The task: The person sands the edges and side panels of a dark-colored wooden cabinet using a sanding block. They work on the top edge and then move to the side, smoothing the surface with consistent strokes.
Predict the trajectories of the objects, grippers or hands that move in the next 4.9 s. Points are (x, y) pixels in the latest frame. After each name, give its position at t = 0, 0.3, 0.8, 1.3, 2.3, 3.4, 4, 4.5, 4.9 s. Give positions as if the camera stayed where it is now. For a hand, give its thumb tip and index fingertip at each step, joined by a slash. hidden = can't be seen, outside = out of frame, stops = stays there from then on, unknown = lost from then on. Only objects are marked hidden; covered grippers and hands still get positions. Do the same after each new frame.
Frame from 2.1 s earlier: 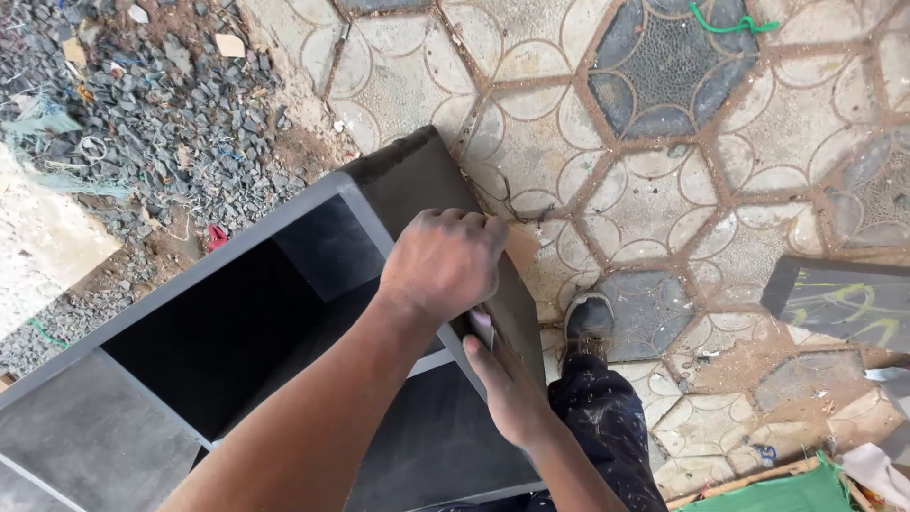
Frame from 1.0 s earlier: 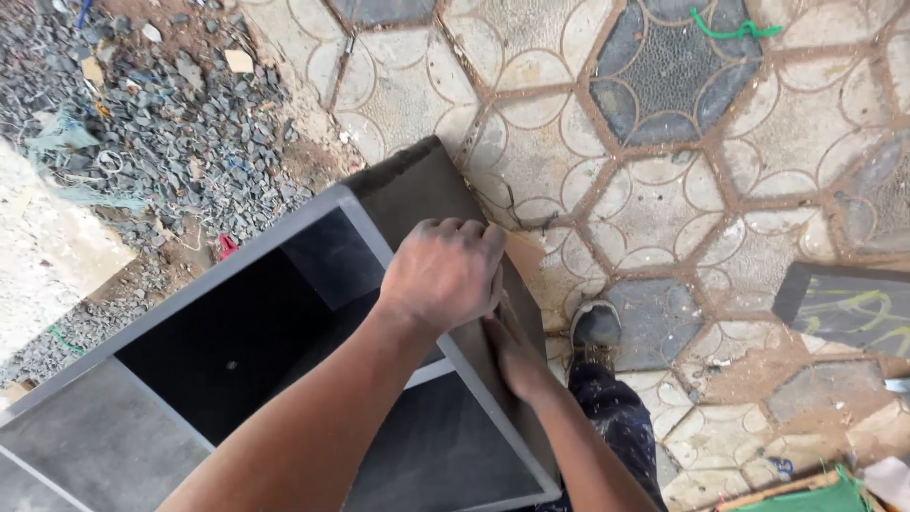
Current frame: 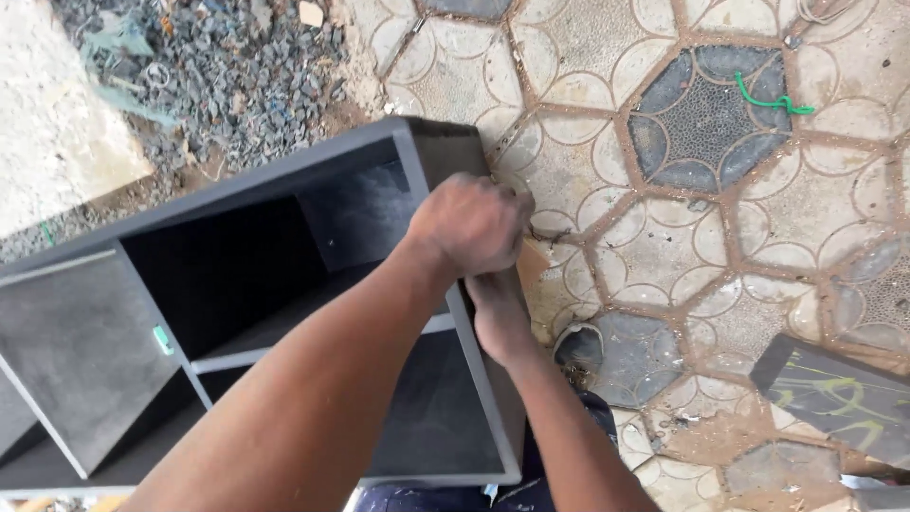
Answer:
folded dark gray sandpaper with purple backing: hidden (530, 309) (510, 289) (435, 149) (427, 129) (455, 206) (492, 343) (525, 336) (502, 286)
left hand: (508, 219)/(499, 236) (513, 219)/(509, 224) (419, 158)/(419, 151) (407, 235)/(417, 195) (390, 244)/(411, 202) (392, 240)/(406, 204) (416, 246)/(402, 203) (485, 224)/(489, 225) (518, 152)/(514, 150)
right hand: (453, 257)/(453, 242) (548, 278)/(536, 278) (504, 251)/(516, 242) (400, 148)/(415, 147) (399, 136)/(413, 134) (422, 202)/(442, 195) (454, 319)/(479, 305) (528, 339)/(523, 306) (495, 289)/(496, 267)

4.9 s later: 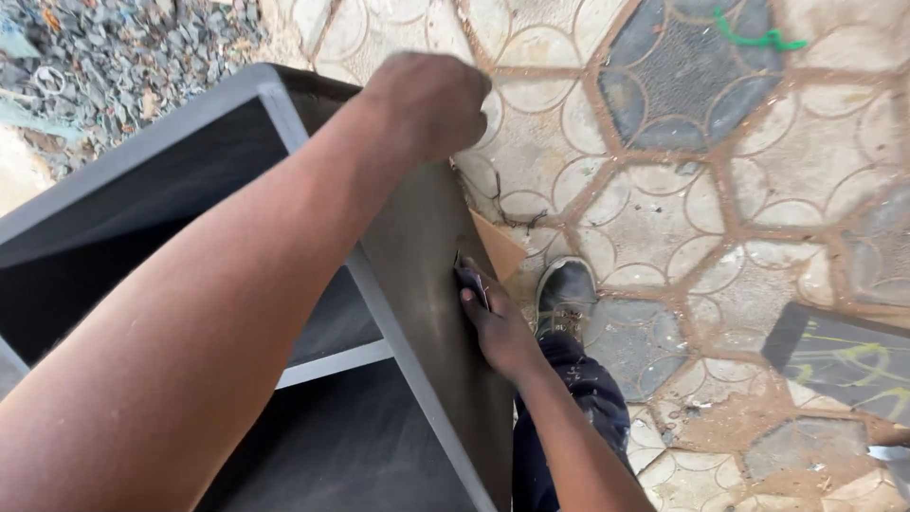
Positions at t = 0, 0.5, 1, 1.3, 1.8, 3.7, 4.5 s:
folded dark gray sandpaper with purple backing: (472, 283) (466, 268) (475, 239) (466, 261) hidden hidden hidden
left hand: (466, 109)/(463, 111) (455, 189)/(448, 214) (459, 176)/(445, 214) (518, 165)/(509, 181) (528, 170)/(520, 191) (539, 171)/(557, 161) (513, 187)/(526, 185)
right hand: (462, 288)/(463, 261) (467, 262)/(467, 244) (465, 226)/(476, 214) (455, 239)/(471, 238) (454, 248)/(468, 240) (475, 262)/(474, 261) (476, 268)/(471, 272)

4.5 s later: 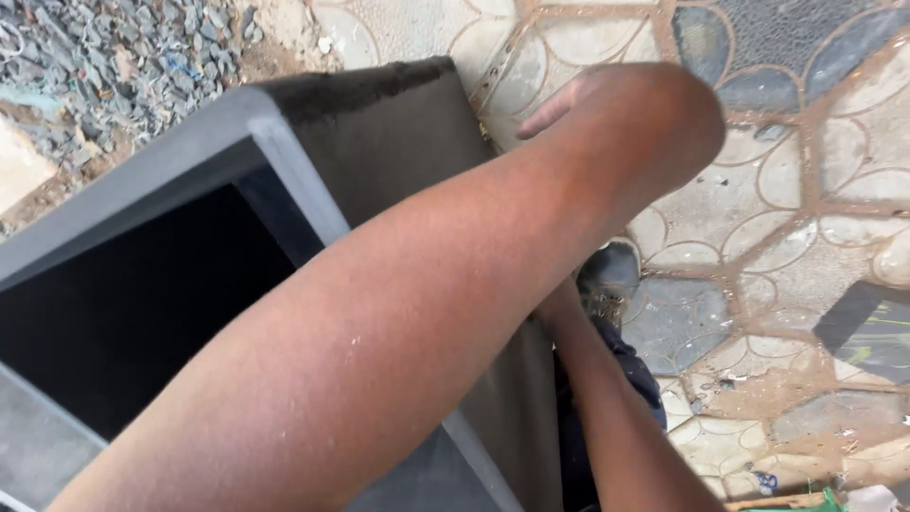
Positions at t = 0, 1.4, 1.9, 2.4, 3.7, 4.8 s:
folded dark gray sandpaper with purple backing: hidden (591, 280) (607, 261) (537, 247) (526, 236) (594, 259)
left hand: (576, 211)/(587, 198) (595, 377)/(594, 360) (612, 338)/(588, 314) (581, 314)/(548, 285) (559, 292)/(535, 262) (602, 277)/(557, 249)
right hand: (514, 273)/(506, 269) (591, 268)/(594, 257) (615, 269)/(582, 246) (539, 256)/(519, 220) (524, 243)/(504, 203) (580, 263)/(567, 243)

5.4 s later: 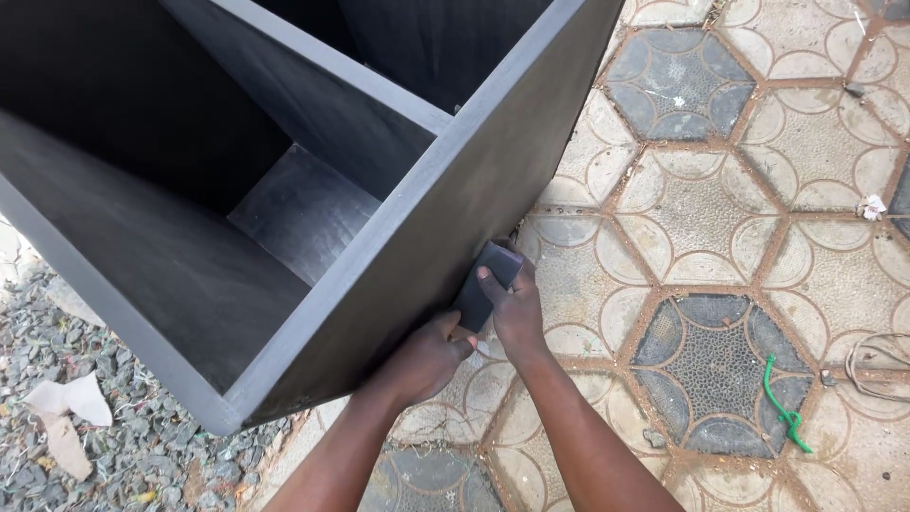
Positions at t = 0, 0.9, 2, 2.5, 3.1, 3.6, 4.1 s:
folded dark gray sandpaper with purple backing: (486, 286) (492, 268) (493, 271) (501, 248) (496, 269) (501, 252) (497, 265)
left hand: (477, 340)/(468, 317) (481, 324)/(469, 295) (493, 319)/(484, 299) (480, 341)/(471, 338) (489, 323)/(480, 317) (491, 326)/(474, 318) (485, 322)/(476, 324)
right hand: (480, 259)/(487, 244) (486, 261)/(492, 267) (490, 256)/(494, 250) (501, 236)/(504, 231) (496, 262)/(491, 240) (496, 241)/(497, 246) (495, 251)/(496, 254)

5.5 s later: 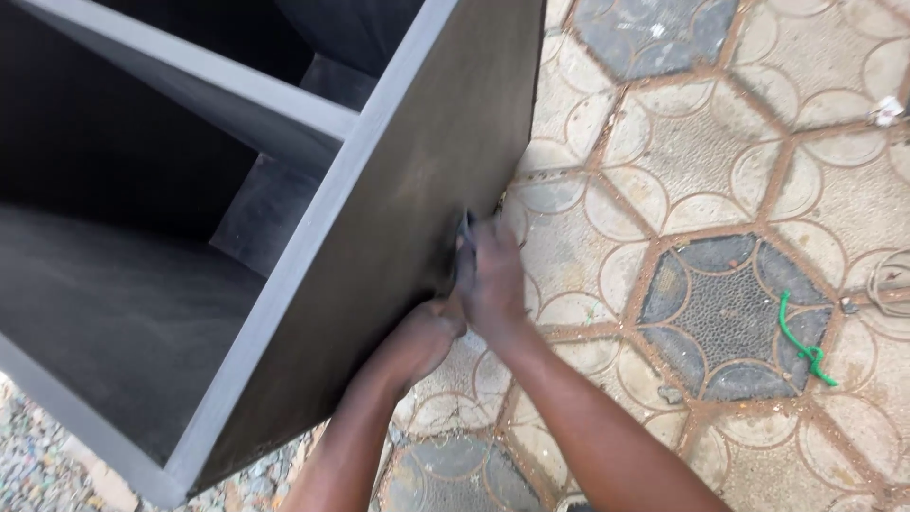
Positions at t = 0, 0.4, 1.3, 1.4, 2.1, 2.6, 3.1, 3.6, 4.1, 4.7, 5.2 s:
folded dark gray sandpaper with purple backing: (464, 249) (465, 260) (472, 254) (472, 255) (470, 248) (468, 266) (472, 278) (470, 275) (469, 273) (488, 277) (497, 300)
left hand: (463, 318)/(459, 305) (469, 309)/(472, 304) (461, 300)/(461, 285) (458, 311)/(458, 296) (460, 303)/(454, 288) (472, 309)/(466, 291) (460, 320)/(453, 304) (471, 316)/(463, 299) (473, 319)/(453, 282) (478, 287)/(465, 271) (497, 301)/(483, 300)
right hand: (459, 238)/(463, 237) (460, 247)/(466, 253) (467, 236)/(471, 243) (464, 242)/(465, 247) (461, 227)/(468, 218) (464, 231)/(465, 221) (465, 242)/(463, 235) (466, 247)/(466, 242) (470, 251)/(473, 245) (488, 236)/(487, 240) (497, 266)/(490, 272)

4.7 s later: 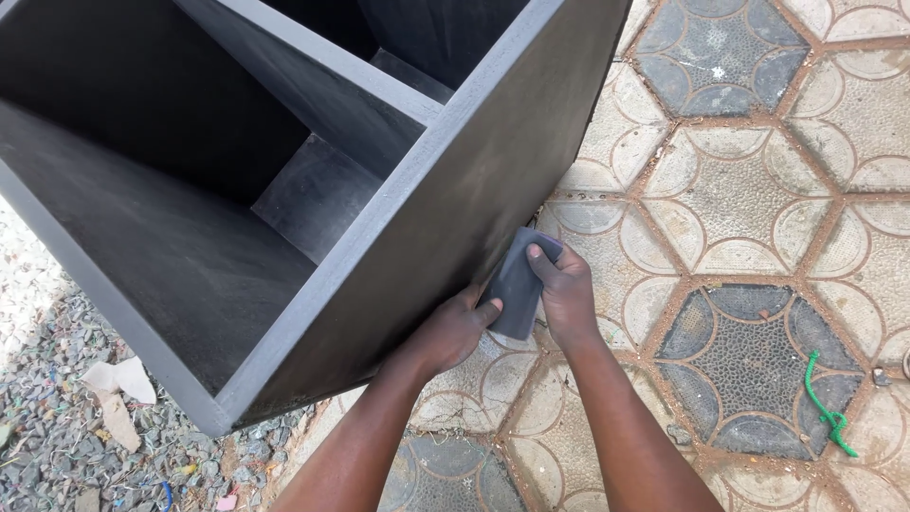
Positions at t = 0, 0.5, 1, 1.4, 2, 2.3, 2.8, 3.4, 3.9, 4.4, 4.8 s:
folded dark gray sandpaper with purple backing: (519, 283) (526, 307) (501, 271) (494, 268) (502, 261) (492, 272) (514, 248) (510, 249) (513, 253) (486, 282) (512, 282)
left hand: (510, 290)/(497, 274) (525, 308)/(510, 305) (485, 345)/(485, 356) (473, 340)/(486, 305) (468, 335)/(473, 328) (469, 329)/(474, 329) (471, 339)/(473, 350) (463, 351)/(461, 359) (450, 360)/(443, 346) (459, 341)/(473, 341) (469, 352)/(454, 294)
right hand: (526, 243)/(524, 246) (533, 273)/(524, 278) (504, 262)/(506, 274) (492, 266)/(488, 253) (506, 249)/(490, 283) (485, 274)/(475, 297) (511, 236)/(501, 252) (509, 241)/(501, 261) (520, 243)/(496, 258) (484, 264)/(489, 266) (515, 273)/(507, 262)

